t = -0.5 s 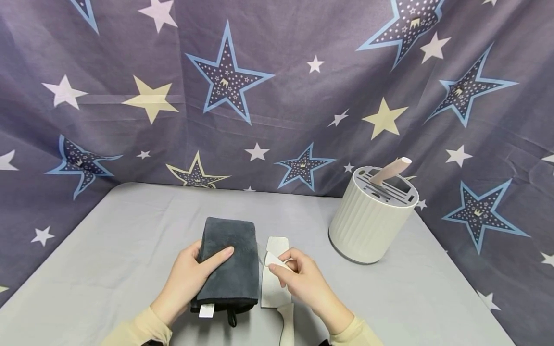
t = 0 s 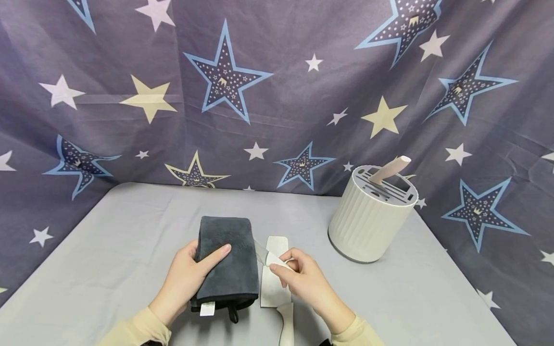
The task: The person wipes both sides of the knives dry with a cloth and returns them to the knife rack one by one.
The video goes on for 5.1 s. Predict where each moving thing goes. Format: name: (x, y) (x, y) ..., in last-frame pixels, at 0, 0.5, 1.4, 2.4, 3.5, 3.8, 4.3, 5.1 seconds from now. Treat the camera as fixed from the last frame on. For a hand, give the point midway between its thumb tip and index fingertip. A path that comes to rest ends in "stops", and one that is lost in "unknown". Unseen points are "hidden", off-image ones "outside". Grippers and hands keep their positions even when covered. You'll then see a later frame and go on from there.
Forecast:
dark gray folded cloth: (227, 263) (234, 269) (241, 279) (242, 280) (228, 268) (225, 266) (232, 269) (240, 278)
left hand: (221, 241) (230, 249) (240, 258) (240, 259) (222, 249) (220, 246) (227, 250) (237, 258)

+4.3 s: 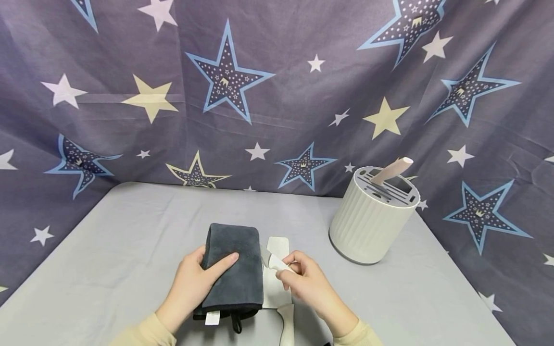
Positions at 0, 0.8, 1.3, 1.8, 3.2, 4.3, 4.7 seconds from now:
dark gray folded cloth: (233, 270) (240, 279) (244, 286) (242, 290) (245, 280) (245, 276) (238, 274)
small white-handled knife: (271, 260) (274, 258) (278, 251) (281, 244) (268, 247) (272, 249) (276, 251)
left hand: (227, 250) (238, 258) (244, 265) (242, 268) (240, 254) (236, 250) (229, 248)
right hand: (272, 271) (273, 268) (275, 263) (281, 254) (270, 251) (276, 253) (279, 255)

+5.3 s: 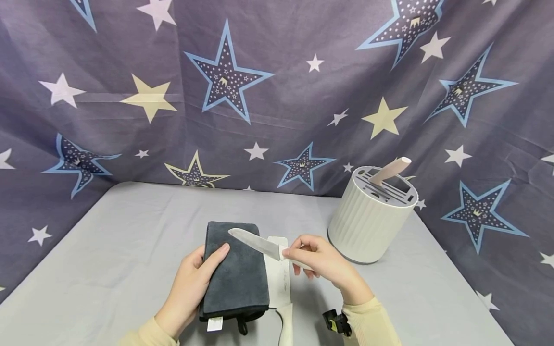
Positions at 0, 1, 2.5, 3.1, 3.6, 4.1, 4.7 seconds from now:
dark gray folded cloth: (235, 271) (246, 279) (235, 268) (240, 263) (243, 264) (249, 261) (254, 265)
small white-handled knife: (279, 252) (271, 249) (283, 249) (286, 232) (280, 230) (270, 231) (271, 231)
left hand: (225, 245) (237, 253) (223, 241) (231, 239) (234, 242) (241, 240) (250, 238)
right hand: (281, 255) (274, 254) (282, 252) (282, 239) (274, 238) (264, 240) (265, 236)

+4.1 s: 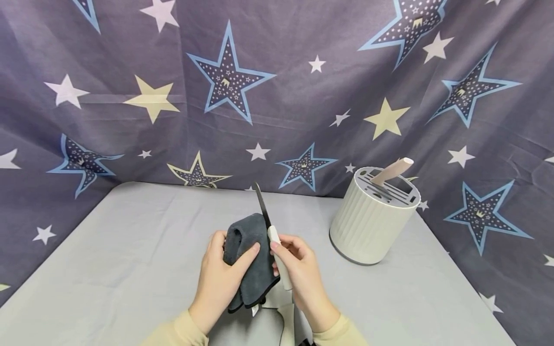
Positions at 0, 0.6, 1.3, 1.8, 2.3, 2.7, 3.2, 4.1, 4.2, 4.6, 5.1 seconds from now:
dark gray folded cloth: (251, 261) (255, 266) (261, 270) (271, 281) (275, 288) (271, 287) (265, 282) (243, 256) (242, 254) (234, 246) (241, 252)
small white-handled knife: (272, 232) (272, 232) (276, 230) (282, 226) (285, 222) (280, 225) (277, 228) (264, 238) stops
left hand: (243, 240) (252, 239) (260, 245) (271, 257) (277, 263) (269, 258) (260, 252) (232, 231) (229, 230) (220, 222) (229, 228)
right hand: (266, 240) (267, 236) (269, 233) (276, 227) (281, 224) (277, 227) (272, 232) (260, 240) stops

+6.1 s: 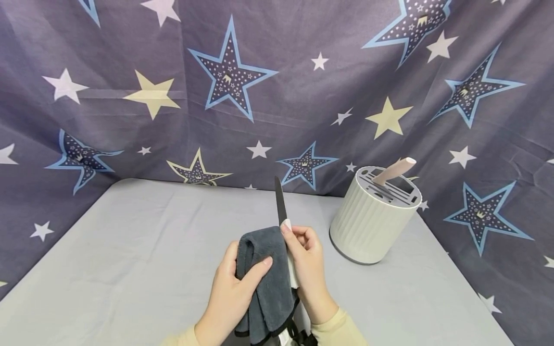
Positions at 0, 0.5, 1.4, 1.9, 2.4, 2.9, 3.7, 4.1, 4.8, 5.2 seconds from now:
dark gray folded cloth: (264, 283) (265, 284) (257, 276) (253, 269) (248, 264) (247, 262) (252, 260) (256, 265) (268, 277) (273, 283)
small white-handled knife: (287, 224) (289, 223) (288, 225) (285, 226) (284, 230) (277, 234) (273, 235) (276, 233) (289, 224) (292, 222)
left hand: (259, 249) (257, 250) (247, 245) (243, 240) (240, 235) (241, 233) (247, 233) (251, 236) (265, 249) (269, 256)
right hand: (277, 228) (278, 229) (277, 231) (275, 233) (271, 231) (266, 234) (262, 240) (265, 237) (279, 224) (284, 220)

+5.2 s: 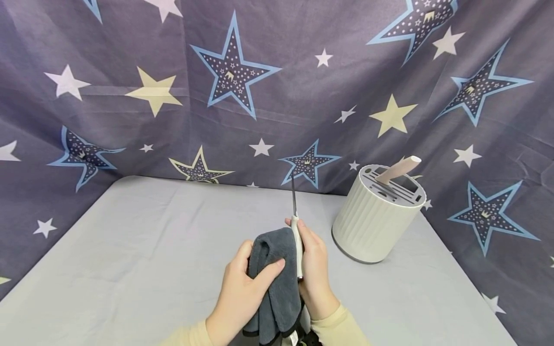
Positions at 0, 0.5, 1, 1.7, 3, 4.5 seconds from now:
dark gray folded cloth: (275, 283) (276, 285) (273, 282) (263, 269) (280, 288) (245, 271)
small white-handled knife: (295, 221) (295, 222) (292, 219) (288, 222) (302, 214) (355, 200)
left hand: (272, 255) (275, 256) (270, 250) (255, 237) (277, 260) (235, 240)
right hand: (287, 219) (286, 220) (276, 223) (272, 230) (286, 218) (345, 206)

